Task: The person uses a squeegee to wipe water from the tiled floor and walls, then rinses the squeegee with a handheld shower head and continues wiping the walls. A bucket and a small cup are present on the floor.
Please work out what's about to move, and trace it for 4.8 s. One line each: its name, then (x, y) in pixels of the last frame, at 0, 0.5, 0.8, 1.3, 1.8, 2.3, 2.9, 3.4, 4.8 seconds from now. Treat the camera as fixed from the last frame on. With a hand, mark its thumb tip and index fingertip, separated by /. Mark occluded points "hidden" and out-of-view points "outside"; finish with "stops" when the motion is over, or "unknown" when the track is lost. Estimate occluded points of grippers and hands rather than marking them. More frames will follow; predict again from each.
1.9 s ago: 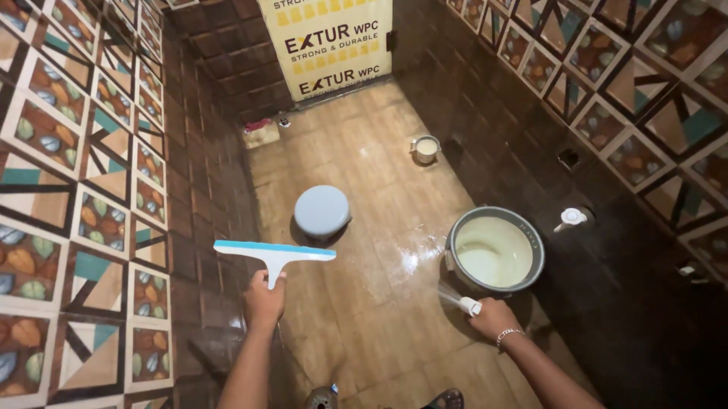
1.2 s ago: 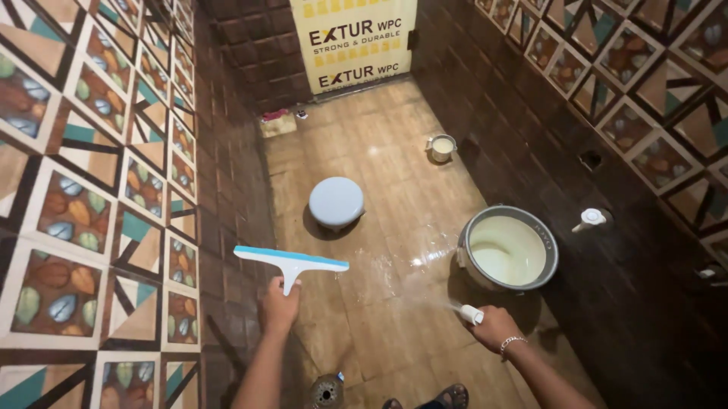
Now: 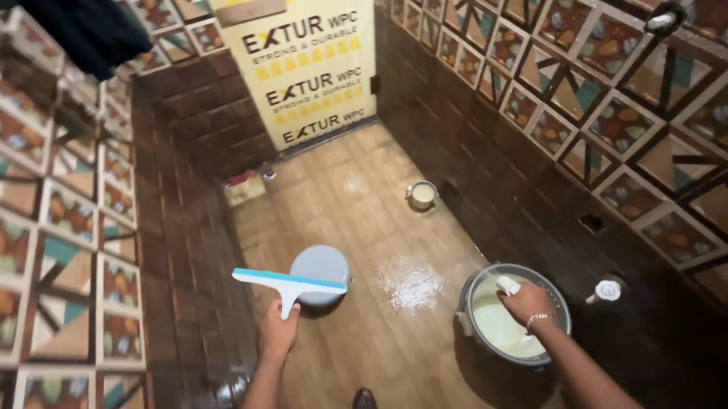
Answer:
white and blue squeegee: (289, 293) (277, 245) (288, 243) (304, 262) (306, 327) outside outside outside outside
white handheld shower sprayer with hose: (508, 286) (490, 275) (485, 283) (487, 296) (453, 281) (481, 358) outside outside outside
left hand: (296, 307)/(285, 304) (283, 256)/(274, 253) (293, 254)/(285, 252) (312, 272)/(302, 271) (319, 340)/(307, 338) outside outside outside outside
right hand: (496, 297)/(508, 300) (481, 283)/(493, 287) (476, 289)/(488, 292) (478, 306)/(486, 299) (445, 296)/(461, 290) (473, 378)/(489, 365) outside outside outside

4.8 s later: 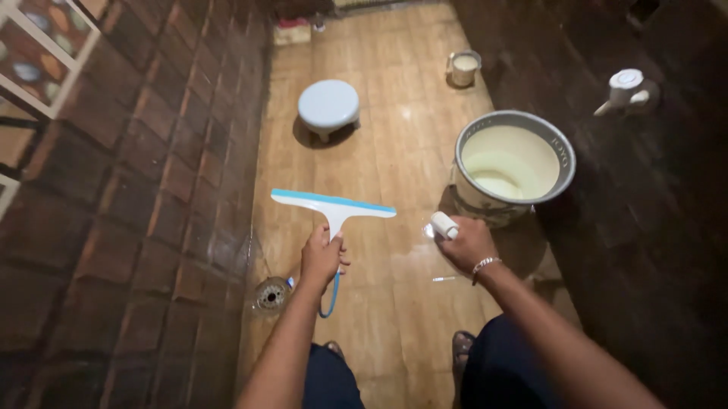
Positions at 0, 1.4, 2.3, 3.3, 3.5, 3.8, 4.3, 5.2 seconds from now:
white and blue squeegee: (336, 217) (344, 195) (346, 200) (345, 195) (344, 192) (339, 198) (318, 248) (350, 246)
white handheld shower sprayer with hose: (445, 226) (424, 232) (425, 228) (435, 220) (433, 219) (431, 232) (463, 281) (510, 271)
left hand: (340, 234)/(335, 229) (351, 216)/(352, 209) (360, 220)/(356, 215) (360, 212)/(357, 210) (357, 211)/(355, 209) (347, 219)/(350, 221) (336, 275)/(336, 281) (391, 289)/(378, 299)
right hand: (436, 232)/(443, 233) (411, 234)/(422, 235) (414, 230)/(422, 232) (426, 221)/(435, 225) (425, 222)/(431, 223) (425, 234)/(431, 236) (457, 290)/(467, 291) (503, 286)/(514, 279)

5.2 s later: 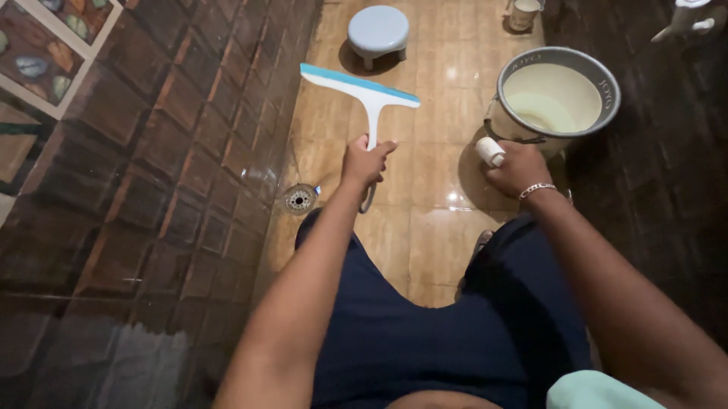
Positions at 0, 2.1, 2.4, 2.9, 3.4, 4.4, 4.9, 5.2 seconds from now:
white and blue squeegee: (372, 103) (418, 105) (417, 104) (419, 109) (420, 109) (420, 126) (419, 107) (419, 107)
white handheld shower sprayer with hose: (491, 152) (450, 159) (449, 158) (450, 163) (452, 163) (454, 177) (453, 160) (452, 161)
left hand: (396, 143)/(385, 152) (442, 139)/(433, 157) (441, 139)/(431, 156) (443, 144)/(435, 160) (444, 146)/(436, 162) (444, 163)/(435, 177) (444, 144)/(437, 160) (444, 146)/(437, 161)

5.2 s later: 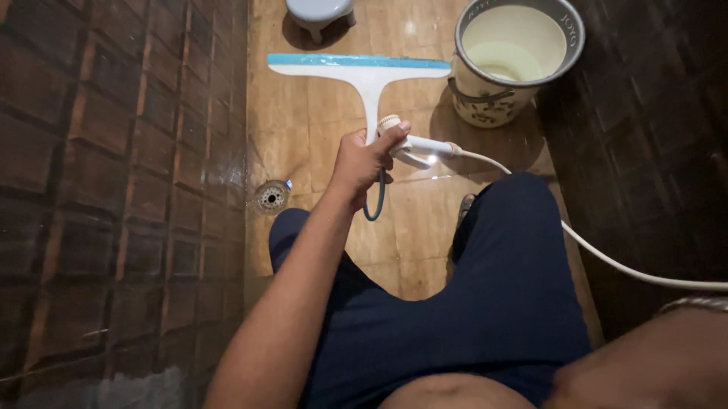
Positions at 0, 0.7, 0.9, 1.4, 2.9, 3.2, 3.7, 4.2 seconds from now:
white and blue squeegee: (369, 86) (369, 92) (378, 88) (341, 104) (337, 127) (335, 127) (319, 114) (285, 66)
white handheld shower sprayer with hose: (417, 143) (416, 145) (416, 144) (414, 145) (420, 150) (422, 151) (432, 142) (457, 126)
left hand: (405, 128)/(401, 145) (405, 128)/(401, 145) (412, 125)/(408, 141) (360, 133)/(365, 144) (355, 149)/(350, 164) (354, 149)/(348, 164) (340, 139)/(336, 151) (309, 104)/(300, 127)
right hand: outside/(596, 352) (461, 192)/(458, 176) (407, 182)/(416, 133) (402, 155)/(416, 152) (411, 152)/(415, 150) (417, 153)/(417, 147) (431, 146)/(431, 145) (463, 137)/(457, 130)

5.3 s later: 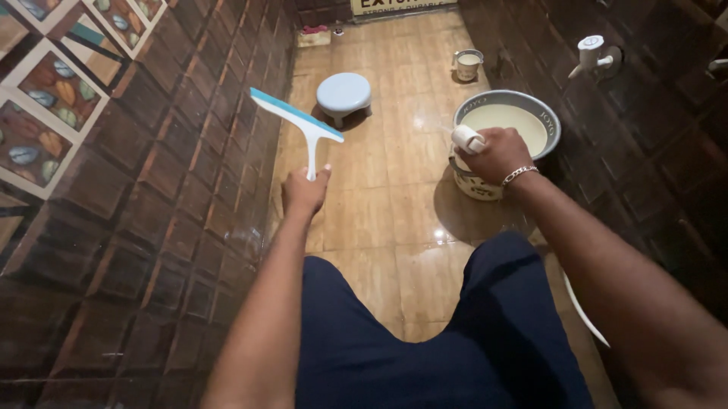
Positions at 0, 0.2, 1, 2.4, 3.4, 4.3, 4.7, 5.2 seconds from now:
white and blue squeegee: (311, 135) (319, 149) (314, 160) (340, 209) (335, 202) (297, 165) (287, 118) (288, 101)
white handheld shower sprayer with hose: (469, 140) (462, 162) (442, 190) (443, 228) (443, 234) (442, 213) (440, 163) (438, 145)
left hand: (329, 168)/(317, 184) (336, 180)/(325, 197) (337, 197)/(330, 197) (363, 243)/(353, 238) (362, 232)/(353, 229) (323, 197)/(315, 194) (314, 157)/(304, 154) (314, 143)/(303, 139)
right hand: (453, 150)/(472, 151) (445, 175)/(462, 169) (430, 201)/(443, 196) (446, 228)/(450, 230) (446, 233)/(448, 233) (443, 214)/(448, 218) (439, 171)/(445, 171) (427, 152)/(440, 157)

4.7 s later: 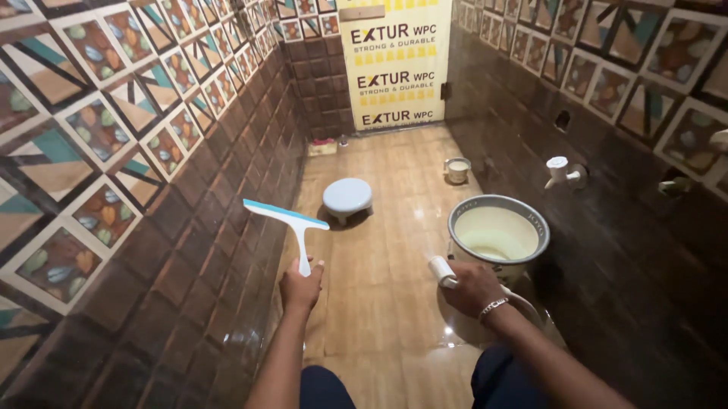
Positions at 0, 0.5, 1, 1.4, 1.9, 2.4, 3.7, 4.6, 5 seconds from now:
white and blue squeegee: (298, 228) (301, 215) (347, 156) (399, 161) (361, 157) (304, 171) (117, 250) (43, 344) outside
white handheld shower sprayer with hose: (442, 272) (440, 256) (630, 174) outside outside (649, 113) (318, 255) (177, 309) (220, 297)
left hand: (322, 264)/(312, 261) (322, 253)/(312, 248) (365, 201)/(354, 194) (408, 202)/(396, 197) (376, 201)/(364, 197) (325, 215)/(312, 210) (152, 296)/(134, 295) (55, 403)/(38, 404) outside
right hand: (443, 279)/(449, 279) (430, 263)/(443, 267) (607, 182)/(617, 186) (718, 185)/outside (714, 136)/outside (646, 126)/(658, 127) (318, 263)/(333, 260) (178, 339)/(193, 317) (223, 325)/(242, 311)

